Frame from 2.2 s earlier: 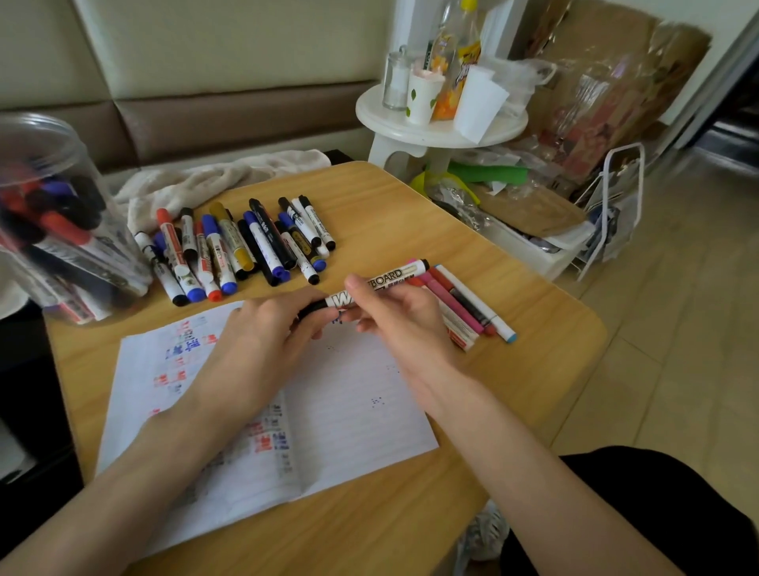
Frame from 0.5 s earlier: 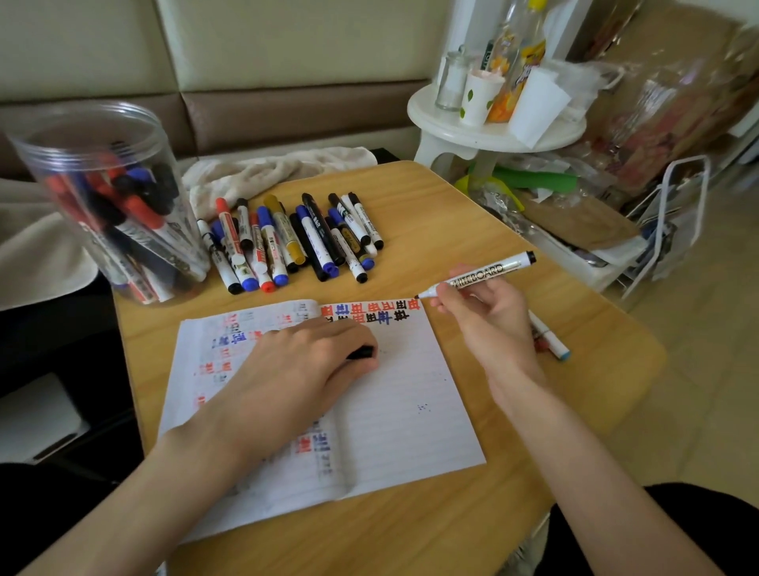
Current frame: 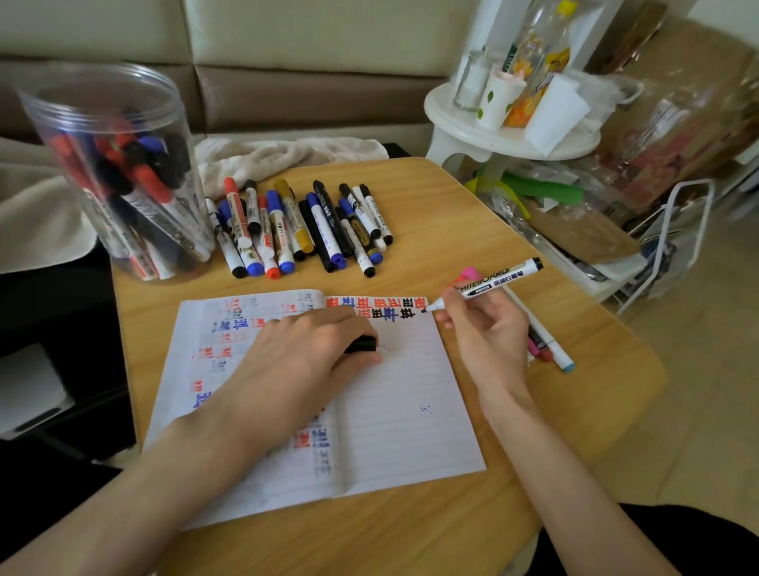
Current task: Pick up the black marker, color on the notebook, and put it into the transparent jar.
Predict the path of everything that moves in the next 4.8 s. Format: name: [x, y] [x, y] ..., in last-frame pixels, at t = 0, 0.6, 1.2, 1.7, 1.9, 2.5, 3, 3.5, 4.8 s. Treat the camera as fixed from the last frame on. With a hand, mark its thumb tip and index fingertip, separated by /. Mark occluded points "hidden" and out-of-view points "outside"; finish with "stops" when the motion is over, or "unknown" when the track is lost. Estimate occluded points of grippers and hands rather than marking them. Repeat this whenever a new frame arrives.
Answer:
black whiteboard marker cap: [362, 344] [363, 343] [363, 342] [362, 342] [361, 343] [362, 343] [362, 343] [362, 342] [371, 319]
left hand: [380, 349]/[379, 342] [383, 348]/[378, 341] [384, 347]/[379, 340] [383, 346]/[378, 339] [382, 347]/[375, 340] [384, 346]/[379, 338] [383, 346]/[378, 337] [383, 346]/[379, 339] [382, 321]/[388, 309]

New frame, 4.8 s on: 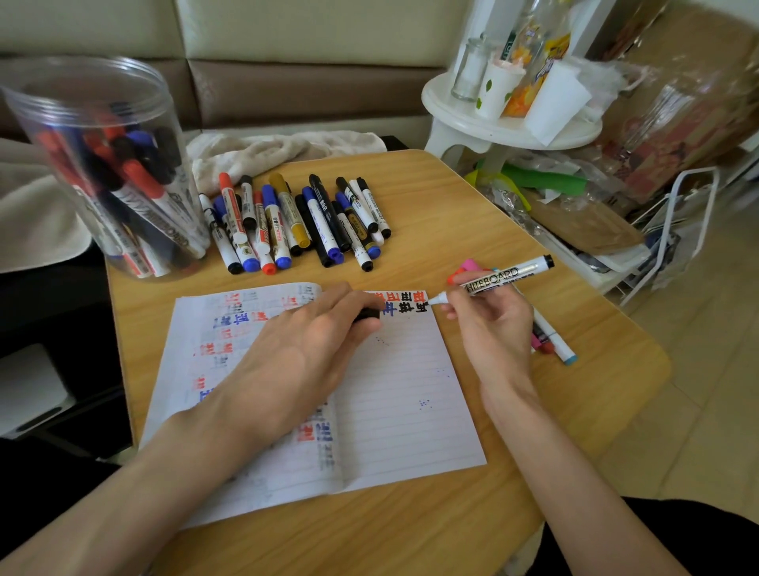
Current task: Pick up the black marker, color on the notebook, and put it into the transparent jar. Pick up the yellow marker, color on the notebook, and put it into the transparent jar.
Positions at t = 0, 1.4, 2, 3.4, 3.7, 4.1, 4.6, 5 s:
black whiteboard marker: [495, 280] [423, 298] [389, 295] [217, 167] outside outside [126, 115] hidden
black whiteboard marker cap: [368, 314] [353, 298] [325, 296] [146, 109] outside outside [111, 76] hidden
left hand: [379, 316]/[385, 303] [362, 304]/[365, 292] [331, 297]/[339, 292] [171, 128]/[173, 105] outside outside [92, 38]/[102, 46] [176, 97]/[156, 104]
right hand: [449, 291]/[449, 278] [407, 285]/[386, 283] [417, 301]/[413, 285] [308, 329]/[310, 291] [281, 322]/[287, 288] [280, 318]/[282, 287] [272, 315]/[281, 285] [272, 313]/[282, 282]

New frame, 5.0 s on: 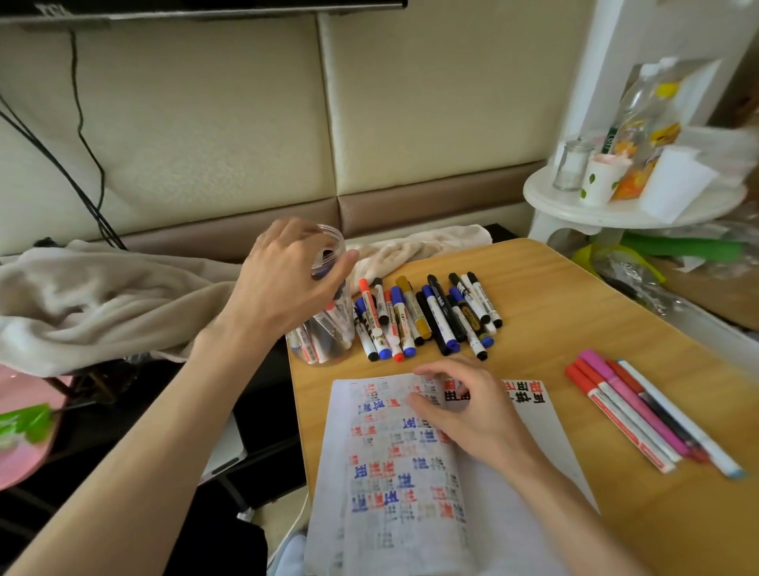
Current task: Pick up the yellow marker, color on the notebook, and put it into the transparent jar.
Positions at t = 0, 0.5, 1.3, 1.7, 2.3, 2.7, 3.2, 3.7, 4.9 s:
yellow marker: [414, 308] [414, 308] [414, 308] [414, 305] [496, 359] [540, 374] [625, 340] [538, 372] [503, 394]
yellow marker cap: [404, 285] [404, 285] [404, 285] [402, 286] [461, 369] [494, 387] [453, 387] [423, 430] [423, 420]
left hand: [352, 251]/[335, 252] [439, 370]/[450, 344] [410, 365]/[424, 351] [402, 362]/[413, 347] [464, 376]/[467, 354] [487, 388]/[487, 404] [449, 386]/[454, 400] [432, 445]/[438, 423] [433, 432]/[432, 406]
right hand: [406, 399]/[413, 373] [454, 370]/[453, 347] [415, 333]/[435, 322] [423, 326]/[436, 323] [548, 337]/[536, 343] [514, 371]/[507, 389] [603, 339]/[582, 344] [497, 379]/[502, 370] [466, 415]/[467, 395]

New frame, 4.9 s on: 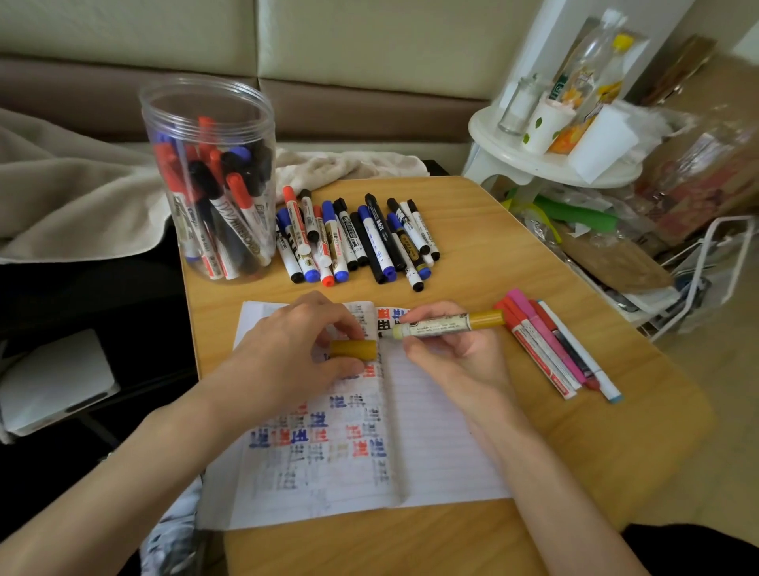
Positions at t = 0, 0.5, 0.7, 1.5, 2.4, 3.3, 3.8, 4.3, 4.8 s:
yellow marker: [442, 325] [448, 326] [449, 325] [453, 316] [452, 312] [450, 313] [453, 312] [467, 310] [482, 313]
yellow marker cap: [353, 350] [354, 350] [353, 349] [353, 349] [353, 349] [353, 350] [354, 350] [357, 341] [381, 328]
left hand: [367, 362]/[367, 335] [366, 363]/[366, 337] [366, 364]/[366, 338] [366, 362]/[366, 336] [367, 362]/[368, 338] [367, 363]/[366, 338] [367, 363]/[366, 338] [372, 355]/[371, 331] [393, 340]/[392, 317]
right hand: [402, 346]/[407, 324] [409, 345]/[414, 323] [410, 346]/[413, 323] [408, 329]/[417, 317] [410, 321]/[416, 315] [412, 318]/[413, 316] [412, 319]/[416, 314] [425, 315]/[428, 308] [454, 311]/[450, 306]

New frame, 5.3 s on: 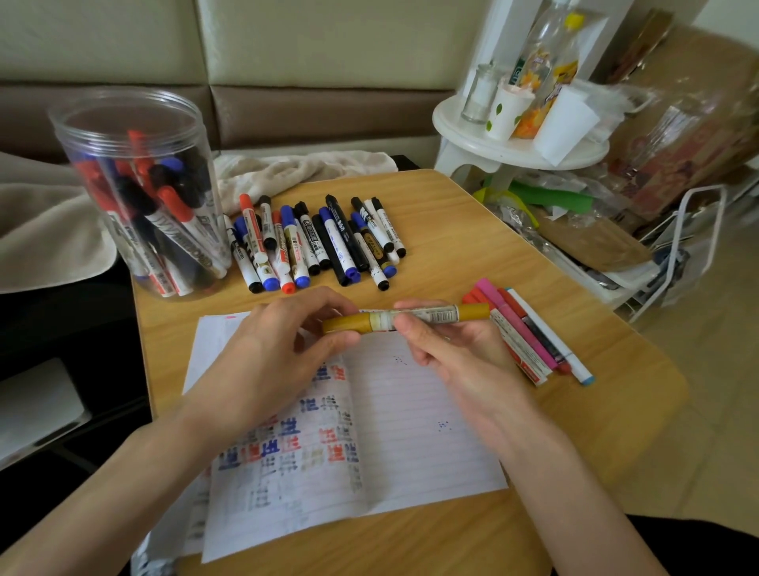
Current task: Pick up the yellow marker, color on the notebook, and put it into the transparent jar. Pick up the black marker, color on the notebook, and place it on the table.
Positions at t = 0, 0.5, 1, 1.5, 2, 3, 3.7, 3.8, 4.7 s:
yellow marker: [409, 317] [416, 318] [406, 312] [375, 300] [325, 236] [104, 135] [144, 232] stops
yellow marker cap: [346, 324] [355, 322] [349, 314] [337, 281] [301, 195] [84, 86] hidden hidden [120, 169]
left hand: [358, 338]/[364, 313] [368, 336]/[373, 307] [363, 328]/[368, 305] [352, 297]/[347, 276] [317, 213]/[315, 189] [90, 77]/[60, 56] [168, 143]/[122, 139] [151, 115]/[107, 83] [346, 300]/[354, 282]
right hand: [401, 323]/[393, 314] [402, 331]/[393, 310] [428, 307]/[417, 289] [401, 315]/[399, 293] [356, 305]/[356, 275] [351, 299]/[344, 273] [352, 299]/[345, 275] [352, 300]/[347, 275] [398, 260]/[410, 244]

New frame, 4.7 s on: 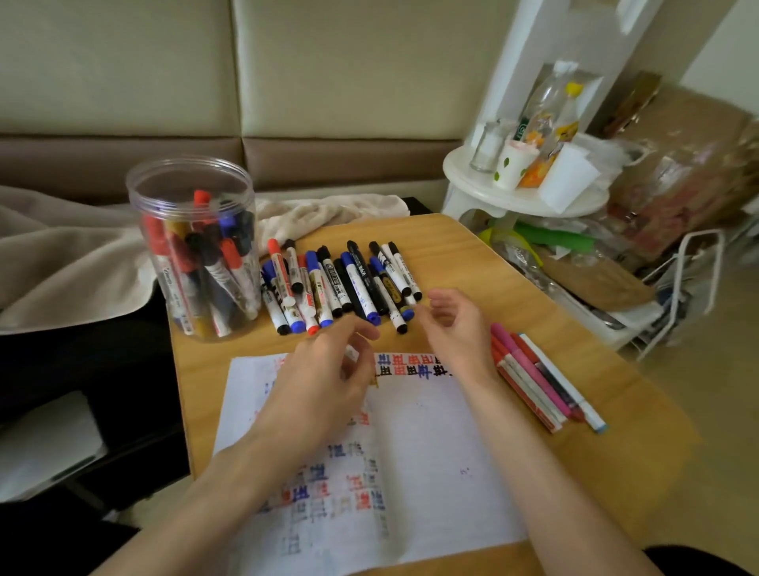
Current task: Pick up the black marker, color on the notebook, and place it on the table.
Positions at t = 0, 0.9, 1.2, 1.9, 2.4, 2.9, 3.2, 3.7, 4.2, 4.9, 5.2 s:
black marker with white barcode barrel: [406, 271] [477, 283] [453, 351] [462, 355] [517, 328] [449, 353] [446, 352] stops
black marker cap: hidden [443, 280] [409, 366] [404, 365] [349, 348] [354, 404] [349, 396] stops
left hand: [372, 347]/[380, 329] [382, 349]/[391, 332] [415, 367]/[408, 323] [409, 366]/[415, 372] [360, 353]/[365, 358] [371, 415]/[377, 394] [363, 408]/[369, 387] stops
right hand: [416, 305]/[427, 290] [509, 281]/[514, 281] [509, 321]/[493, 328] [450, 347]/[440, 356] [502, 325]/[492, 323] [414, 359]/[425, 377] [412, 355]/[413, 359] [405, 360]/[406, 364] stops

